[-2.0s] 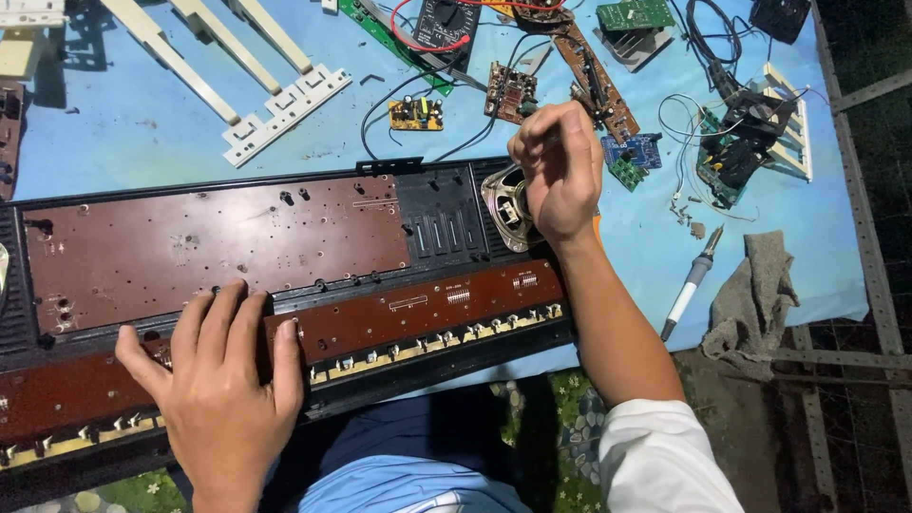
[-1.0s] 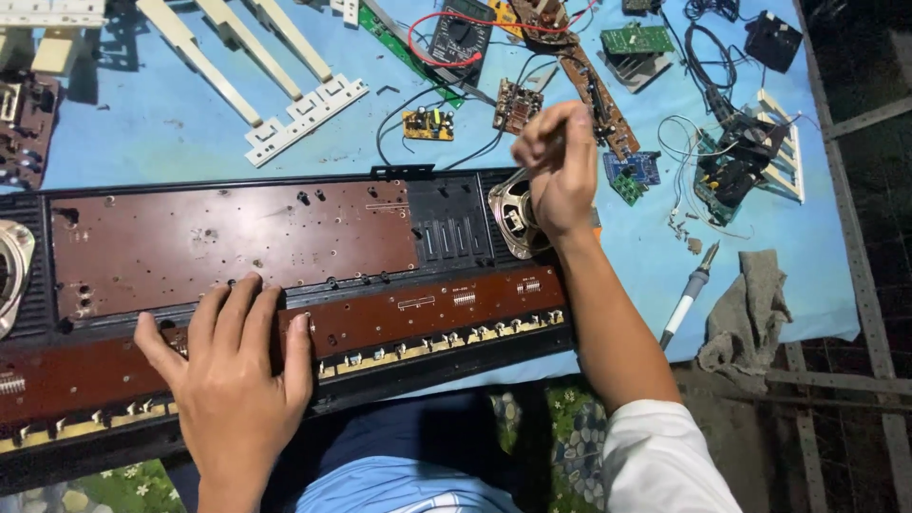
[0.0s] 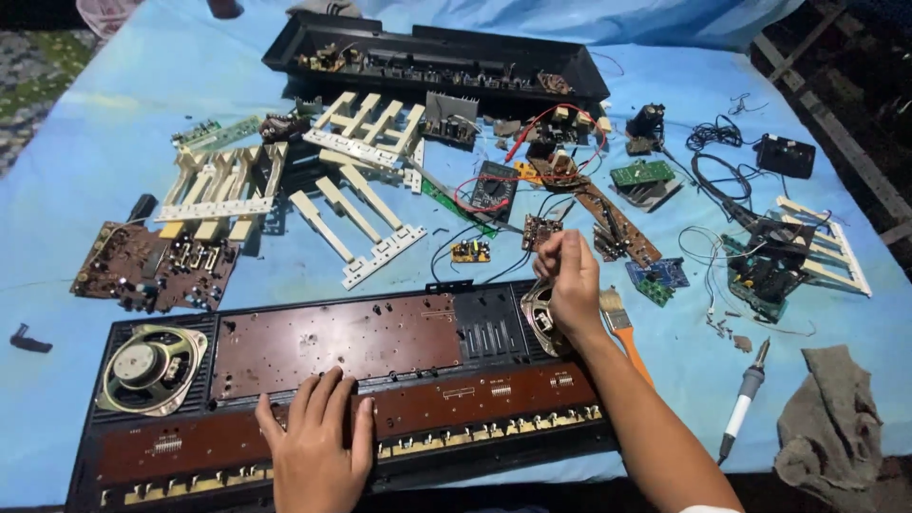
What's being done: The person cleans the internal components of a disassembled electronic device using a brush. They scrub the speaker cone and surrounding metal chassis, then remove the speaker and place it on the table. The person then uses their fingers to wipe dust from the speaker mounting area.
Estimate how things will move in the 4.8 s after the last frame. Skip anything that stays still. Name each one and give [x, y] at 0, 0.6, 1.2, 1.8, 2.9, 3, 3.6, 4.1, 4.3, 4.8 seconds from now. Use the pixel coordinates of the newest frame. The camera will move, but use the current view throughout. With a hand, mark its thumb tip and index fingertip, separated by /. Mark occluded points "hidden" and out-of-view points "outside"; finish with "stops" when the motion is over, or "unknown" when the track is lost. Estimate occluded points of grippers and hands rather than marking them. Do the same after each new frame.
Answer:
right hand: [569, 237]/[549, 258] [574, 244]/[570, 275] [578, 245]/[568, 271] [580, 250]/[550, 261] [584, 249]/[562, 258] [581, 247]/[568, 254] [580, 250]/[568, 257] [581, 252]/[567, 254] [581, 251]/[552, 255] [585, 249]/[568, 256]

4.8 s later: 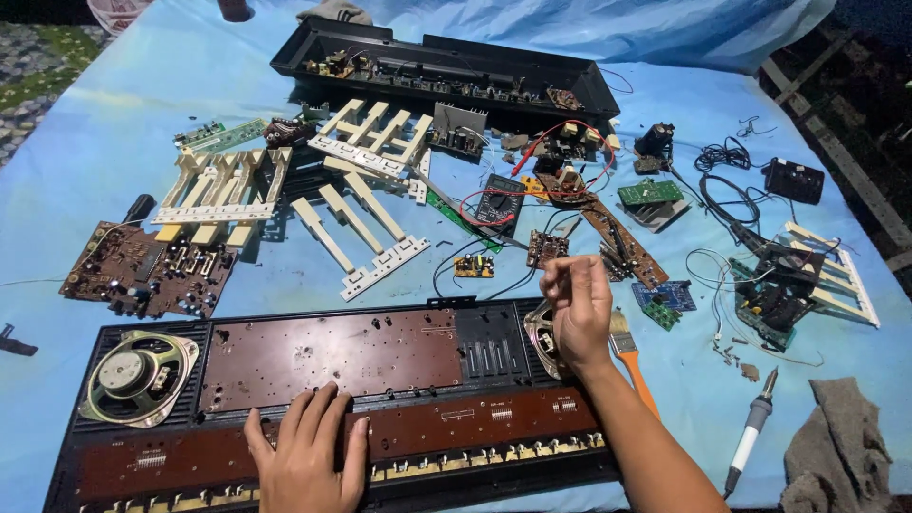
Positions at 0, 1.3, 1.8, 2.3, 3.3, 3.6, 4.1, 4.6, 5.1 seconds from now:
thin screwdriver with brass cap: [566, 275] [563, 276] [574, 277] [619, 270] [607, 297] [599, 304] [598, 303] [633, 264] [633, 320]
right hand: [581, 263]/[564, 271] [583, 262]/[553, 274] [598, 260]/[569, 272] [683, 244]/[649, 251] [593, 316]/[588, 296] [601, 319]/[574, 306] [591, 319]/[578, 304] [609, 273]/[602, 267] [646, 302]/[617, 313]

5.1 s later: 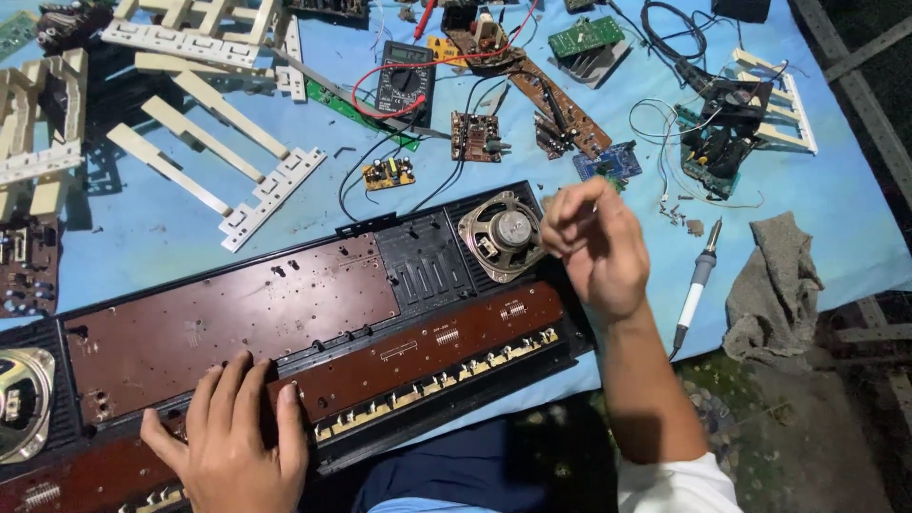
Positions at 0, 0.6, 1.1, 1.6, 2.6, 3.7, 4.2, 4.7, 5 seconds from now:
thin screwdriver with brass cap: [584, 221] [559, 247] hidden hidden hidden [546, 258] [551, 250] [552, 248] [559, 251]
right hand: [599, 198]/[565, 215] [574, 224]/[551, 245] [560, 233]/[542, 252] [542, 254]/[544, 281] [555, 225]/[540, 249] [565, 235]/[544, 244] [576, 232]/[542, 251] [580, 232]/[544, 248] [581, 232]/[563, 238]

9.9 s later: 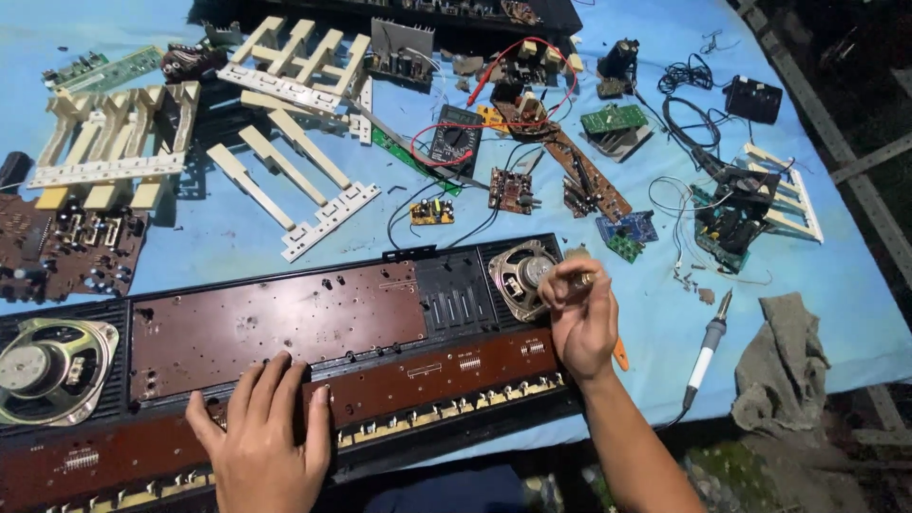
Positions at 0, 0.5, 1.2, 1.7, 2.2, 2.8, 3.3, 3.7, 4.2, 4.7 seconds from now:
small metal-frame speaker: [523, 278] [523, 278] [523, 278] [523, 278] [523, 278] [533, 273] [556, 263] [577, 261] [616, 262] [654, 291]
thin screwdriver with brass cap: [581, 281] [571, 282] [586, 293] [645, 261] [649, 237] [571, 271] hidden hidden hidden [691, 296]
right hand: [600, 277]/[564, 275] [584, 278]/[545, 272] [608, 277]/[593, 279] [698, 243]/[667, 244] [619, 245]/[621, 229] [544, 284]/[546, 248] [583, 265]/[565, 248] [610, 258]/[590, 261] [656, 260]/[638, 262] [659, 288]/[684, 277]

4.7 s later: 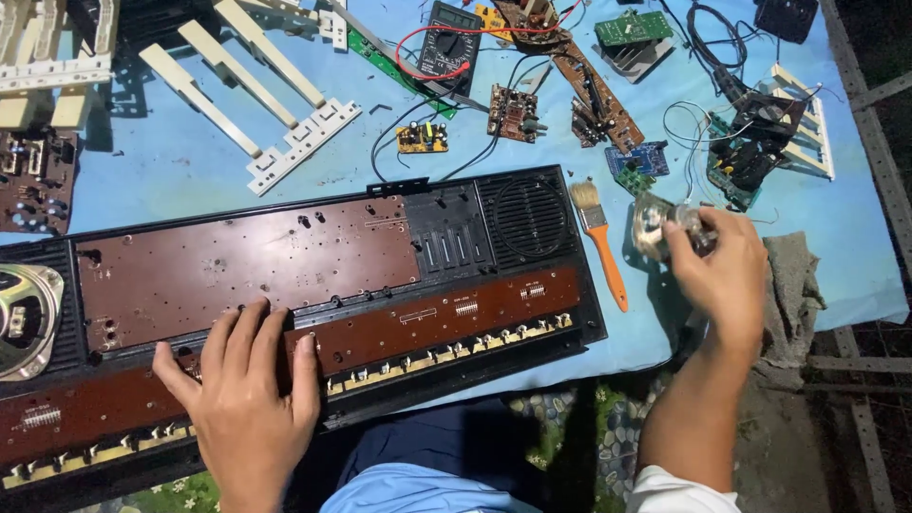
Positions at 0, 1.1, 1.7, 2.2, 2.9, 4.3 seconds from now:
thin screwdriver with brass cap: [704, 239] [562, 239] [611, 180] [627, 178] [573, 199] [611, 165]
right hand: [672, 229]/[699, 218] [554, 247]/[542, 233] [606, 186]/[603, 176] [596, 171]/[593, 160] [546, 198]/[545, 184] [601, 173]/[603, 171]

